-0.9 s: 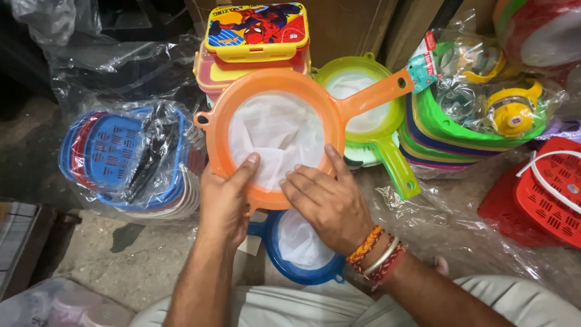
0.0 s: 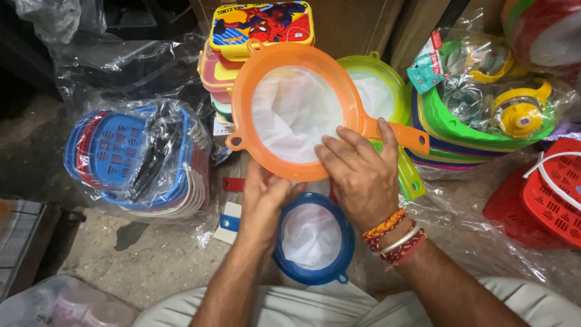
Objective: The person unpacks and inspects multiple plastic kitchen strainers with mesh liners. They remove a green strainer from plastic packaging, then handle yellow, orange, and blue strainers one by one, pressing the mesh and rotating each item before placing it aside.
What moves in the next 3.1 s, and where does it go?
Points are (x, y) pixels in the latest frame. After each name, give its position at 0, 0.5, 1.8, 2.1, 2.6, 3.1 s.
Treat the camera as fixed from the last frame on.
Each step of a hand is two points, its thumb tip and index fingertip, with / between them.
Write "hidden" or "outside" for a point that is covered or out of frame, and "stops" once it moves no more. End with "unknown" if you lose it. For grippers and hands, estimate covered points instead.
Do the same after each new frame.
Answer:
orange plastic strainer with white mesh: (297, 113) (269, 128) (243, 143) (241, 166) (254, 149) (277, 148)
left hand: (288, 175)/(281, 149) (266, 170)/(266, 152) (252, 152)/(250, 137) (227, 152)/(237, 136) (197, 154)/(214, 136) (214, 146)/(237, 131)
right hand: (328, 163)/(318, 149) (320, 177)/(303, 149) (316, 185)/(307, 167) (323, 184)/(299, 158) (330, 176)/(311, 147) (333, 153)/(321, 144)

